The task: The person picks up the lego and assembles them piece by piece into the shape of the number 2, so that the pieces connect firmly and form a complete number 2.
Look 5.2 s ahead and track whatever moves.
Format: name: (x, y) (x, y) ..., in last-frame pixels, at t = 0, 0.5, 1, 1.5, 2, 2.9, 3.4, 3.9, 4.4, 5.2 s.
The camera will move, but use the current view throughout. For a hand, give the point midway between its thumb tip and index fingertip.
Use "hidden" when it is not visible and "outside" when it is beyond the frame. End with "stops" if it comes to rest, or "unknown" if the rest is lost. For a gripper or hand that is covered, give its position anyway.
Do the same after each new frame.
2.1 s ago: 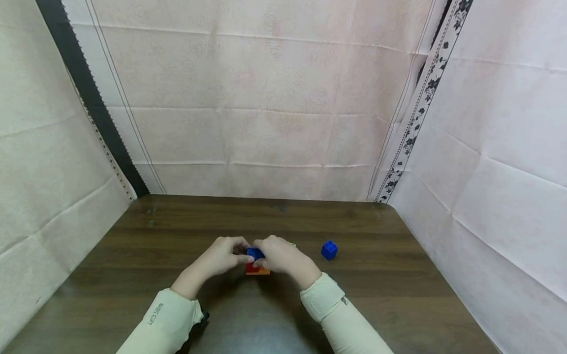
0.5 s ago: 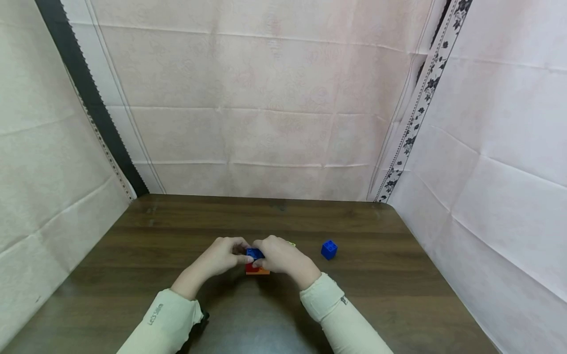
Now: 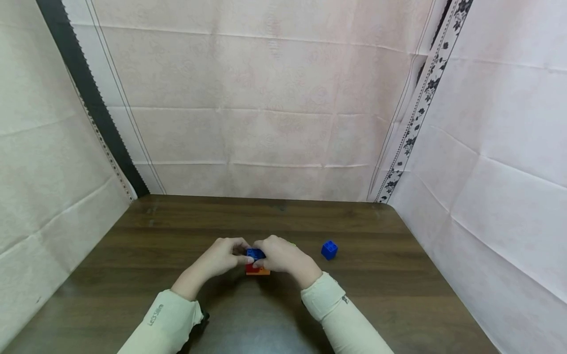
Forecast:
small square blue lego brick: (330, 250) (330, 250) (330, 250) (330, 250) (328, 251) (329, 248) (324, 247) (318, 245) (312, 243) (305, 243)
right hand: (252, 263) (253, 258) (274, 244) (312, 232) (318, 239) (325, 249) (320, 246) (313, 246) (308, 244) (299, 247)

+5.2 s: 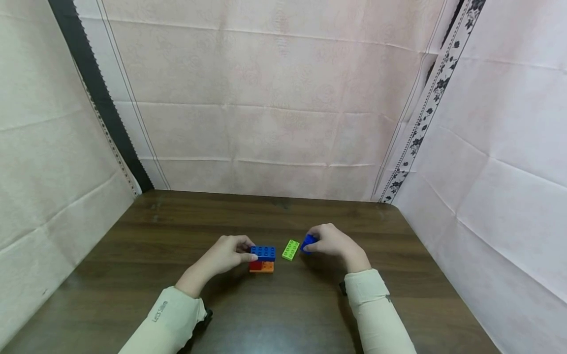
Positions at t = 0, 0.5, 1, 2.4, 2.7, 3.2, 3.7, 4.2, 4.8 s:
small square blue lego brick: (309, 243) (298, 242) (285, 241) (273, 244) stops
right hand: (303, 246) (292, 245) (280, 244) (268, 248) stops

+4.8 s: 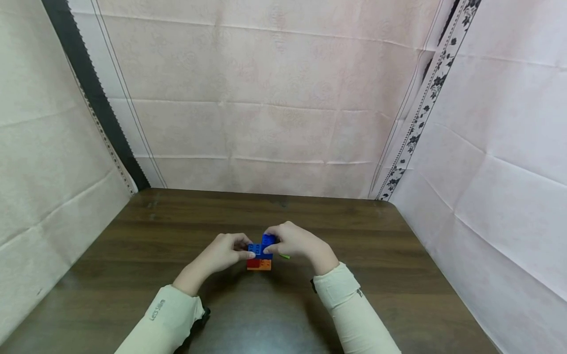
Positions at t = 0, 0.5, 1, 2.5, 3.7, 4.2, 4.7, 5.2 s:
right hand: (261, 246) (262, 248) (262, 248) (261, 247) (264, 246) (280, 241) (282, 246) (287, 250)

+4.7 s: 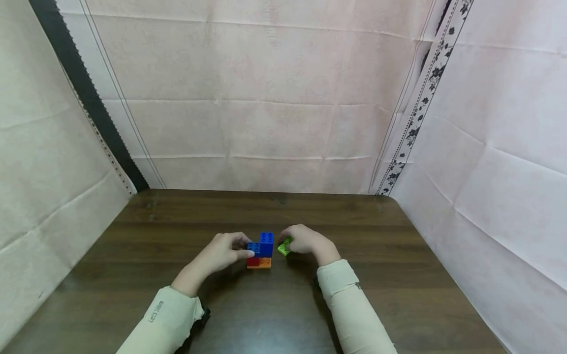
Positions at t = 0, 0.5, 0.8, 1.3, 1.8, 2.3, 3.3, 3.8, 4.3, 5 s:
lime green lego plate: (286, 246) (288, 248) (290, 250) (289, 249) (285, 245) (281, 243) (274, 232) (271, 227) (268, 225) (264, 229)
right hand: (281, 244) (286, 248) (287, 251) (289, 251) (286, 248) (281, 245) (274, 235) (272, 230) (269, 228) (264, 232)

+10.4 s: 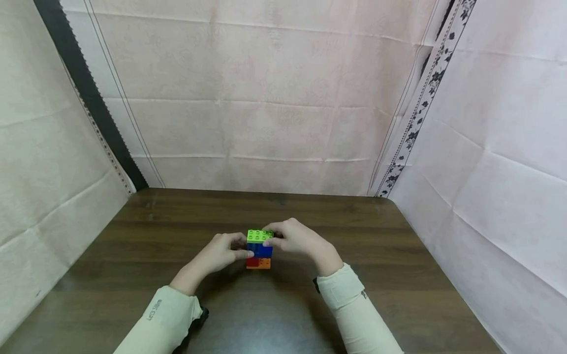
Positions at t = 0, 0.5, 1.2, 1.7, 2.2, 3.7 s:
small square blue lego brick: (267, 247) (267, 248) (266, 247) (268, 244) (272, 237) (273, 240)
right hand: (261, 240) (260, 241) (270, 242) (271, 237) (275, 233) (275, 240)

